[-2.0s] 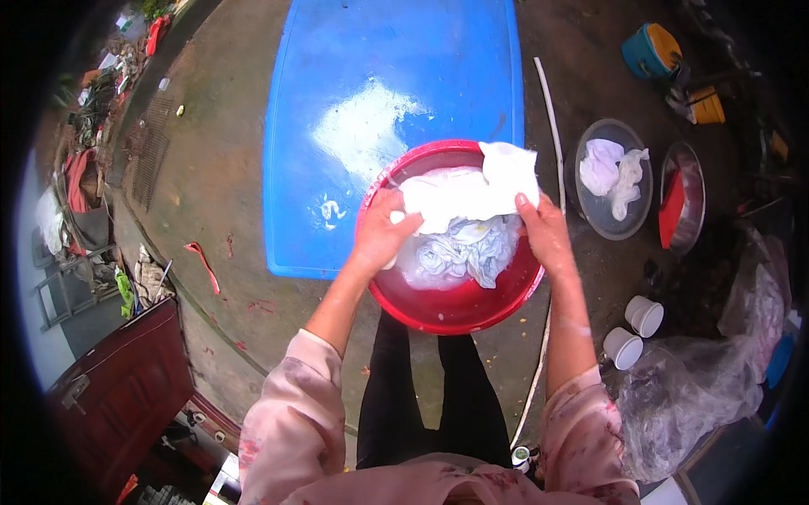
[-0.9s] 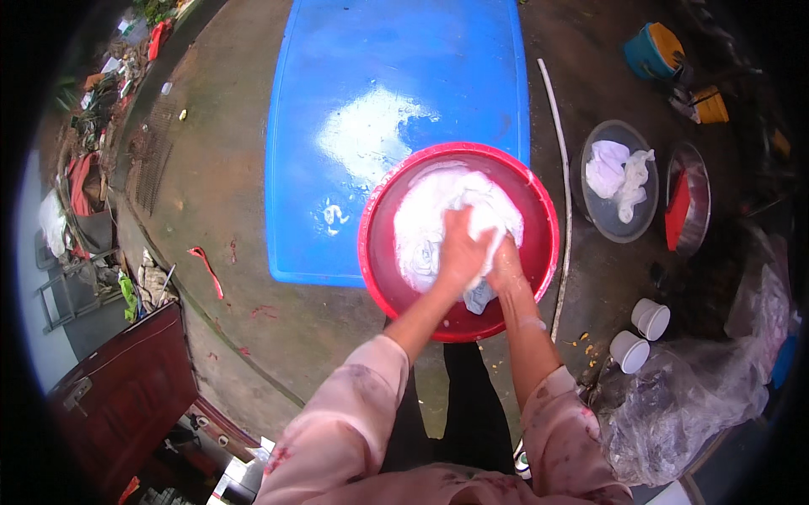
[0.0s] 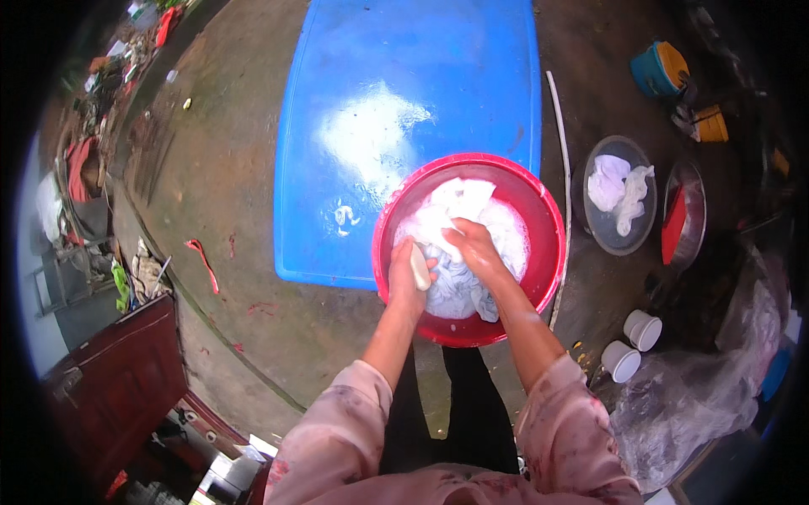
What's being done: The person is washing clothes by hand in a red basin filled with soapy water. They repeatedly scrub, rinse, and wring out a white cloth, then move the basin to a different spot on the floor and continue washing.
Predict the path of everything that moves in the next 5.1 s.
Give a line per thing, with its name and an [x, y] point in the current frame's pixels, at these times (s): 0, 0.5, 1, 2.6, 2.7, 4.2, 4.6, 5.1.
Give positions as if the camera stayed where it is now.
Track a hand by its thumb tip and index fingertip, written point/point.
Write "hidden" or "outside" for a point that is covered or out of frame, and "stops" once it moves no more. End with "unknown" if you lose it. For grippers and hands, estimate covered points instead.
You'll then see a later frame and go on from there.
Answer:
white cloth: [453, 212] [475, 227] [490, 233] [508, 246] [509, 243] [495, 287] [493, 250] [506, 276]
white soap bar: [420, 266] [454, 204] [433, 216] hidden hidden hidden hidden hidden
left hand: [410, 238]/[416, 236] [464, 204]/[457, 190] [447, 228]/[449, 217] [507, 258]/[499, 234] [514, 266]/[509, 243] [495, 245]/[487, 226] [520, 284]/[515, 257] [503, 254]/[494, 231]
right hand: [445, 233]/[440, 225] [483, 241]/[466, 229] [522, 239]/[500, 228] [483, 267]/[486, 244] [483, 269]/[490, 245] [490, 260]/[465, 240] [459, 277]/[466, 252] [504, 262]/[475, 246]

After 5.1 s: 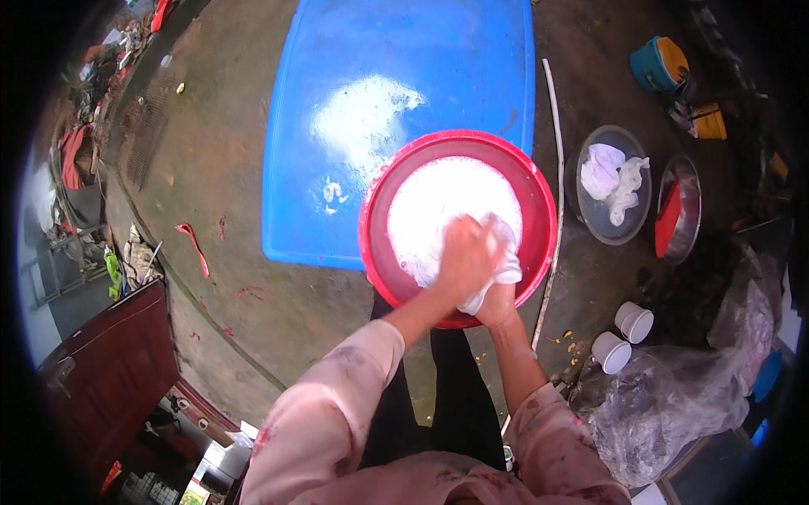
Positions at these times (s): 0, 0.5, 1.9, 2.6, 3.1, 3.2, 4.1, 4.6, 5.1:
white cloth: [498, 259] [495, 269] [471, 247] [470, 223] [470, 237] [477, 204] [457, 215] [464, 234] [475, 217]
left hand: [495, 235]/[487, 212] [505, 248]/[499, 231] [334, 204]/[319, 187] [501, 242]/[494, 244] [487, 216]/[483, 221] [499, 221]/[495, 228] [503, 226]/[505, 216] [483, 202]/[476, 205] [463, 191]/[462, 179]
right hand: [496, 244]/[467, 227] [489, 255]/[465, 239] [526, 229]/[491, 217] [519, 222]/[486, 217] [493, 218]/[472, 211] [502, 210]/[479, 205] [502, 205]/[490, 200] [485, 203]/[466, 204] [499, 203]/[503, 195]

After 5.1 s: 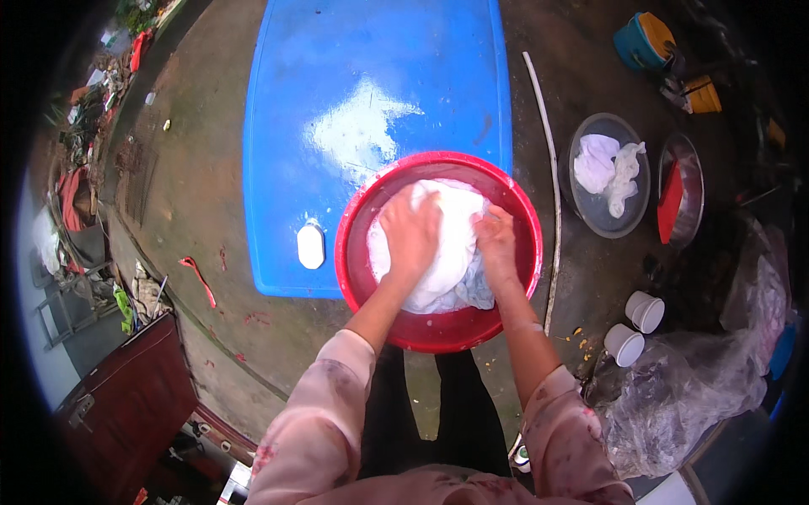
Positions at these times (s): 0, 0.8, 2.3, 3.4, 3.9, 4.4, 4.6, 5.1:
white cloth: [451, 237] [423, 225] [445, 230] [462, 230] [452, 244] [437, 252] [440, 225] [437, 240]
left hand: [436, 213]/[433, 200] [479, 239]/[468, 241] [437, 232]/[441, 210] [495, 244]/[486, 245] [443, 217]/[442, 201] [441, 214]/[440, 215] [471, 247]/[466, 246] [426, 187]/[424, 190]
right hand: [476, 219]/[480, 209] [477, 207]/[449, 208] [461, 226]/[473, 207] [487, 205]/[456, 210] [469, 227]/[478, 212] [456, 213]/[439, 219] [488, 205]/[461, 213] [490, 212]/[466, 212]

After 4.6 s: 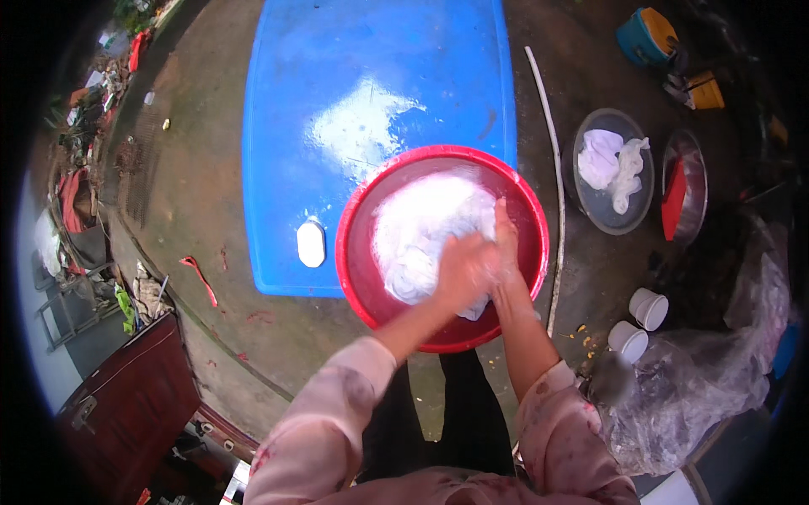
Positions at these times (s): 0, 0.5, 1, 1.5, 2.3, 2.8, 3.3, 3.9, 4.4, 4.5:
white cloth: [449, 221] [446, 237] [469, 224] [460, 237] [450, 232] [459, 240] [448, 245] [446, 288] [442, 278] [432, 238]
pale blue cloth: [430, 275] [430, 275] [430, 275] [430, 275] [430, 275] [430, 275] [486, 270] [457, 240] [459, 240] [479, 244]
left hand: [481, 244]/[475, 243] [435, 181]/[433, 185] [465, 217]/[456, 222] [464, 217]/[455, 204] [439, 213]/[427, 201] [414, 223]/[406, 224] [504, 288]/[488, 269] [428, 293]/[435, 257] [458, 232]/[429, 208] [484, 254]/[467, 236]
right hand: [498, 201]/[471, 209] [501, 208]/[476, 208] [481, 204]/[460, 215] [491, 209]/[470, 213] [498, 221]/[478, 223] [502, 230]/[489, 225] [492, 236]/[461, 237] [471, 275]/[487, 243] [486, 242]/[487, 231] [506, 233]/[478, 230]

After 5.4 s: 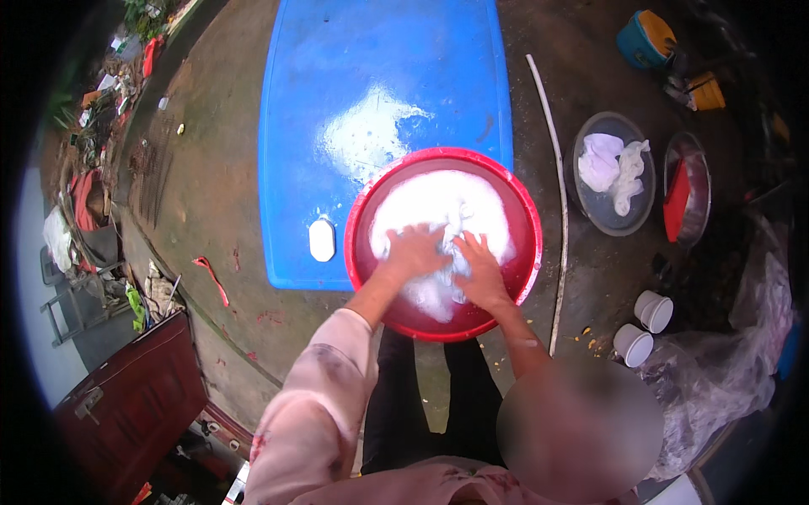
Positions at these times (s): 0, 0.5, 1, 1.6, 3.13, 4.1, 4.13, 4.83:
white cloth: [434, 284] [425, 245] [475, 226] [455, 233] [482, 253] [440, 258] [442, 255] [426, 243]
pale blue cloth: [453, 250] [457, 265] [434, 259] [445, 283] [450, 232] stops
left hand: [451, 258]/[441, 225] [519, 316]/[519, 298] [411, 257]/[410, 226] [459, 236]/[438, 215] [464, 235]/[458, 235] [467, 247]/[460, 254] [462, 245]/[457, 253] [413, 201]/[408, 189]
right hand: [465, 274]/[467, 237] [504, 243]/[475, 237] [478, 276]/[478, 246] [491, 249]/[478, 250] [492, 257]/[497, 245] [440, 245]/[429, 239] [438, 246]/[429, 240] [456, 238]/[448, 234]

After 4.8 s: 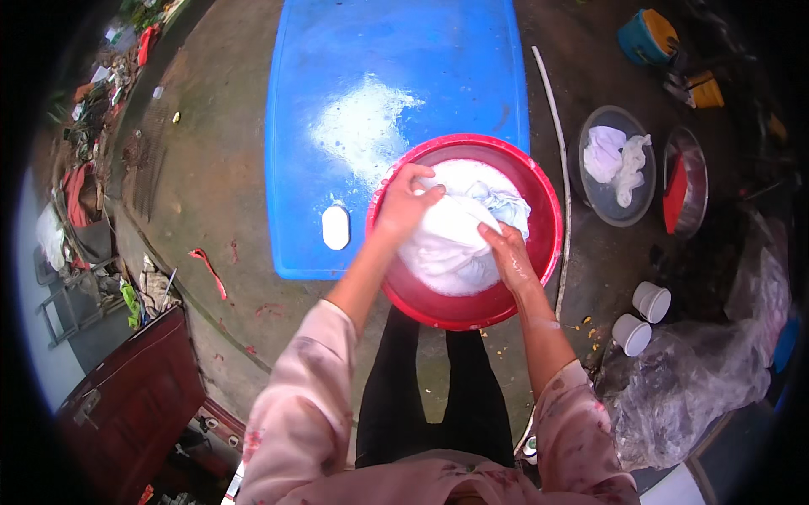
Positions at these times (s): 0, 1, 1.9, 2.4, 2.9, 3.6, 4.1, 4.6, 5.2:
white cloth: [449, 230] [452, 242] [457, 229] [471, 218] [463, 224] [470, 213] [468, 217] [480, 223] [482, 234]
left hand: [438, 187]/[433, 175] [441, 183]/[435, 197] [462, 183]/[451, 188] [512, 223]/[506, 211] [452, 212]/[434, 194] [522, 237]/[517, 235] [452, 171]/[449, 176] [473, 183]/[468, 193] [469, 187]/[469, 207]
right hand: [480, 225]/[471, 221] [470, 202]/[456, 203] [472, 200]/[452, 206] [510, 183]/[491, 183] [471, 213]/[486, 198] [498, 192]/[471, 196] [500, 191]/[480, 190] [491, 189]/[470, 195] [496, 213]/[476, 208]

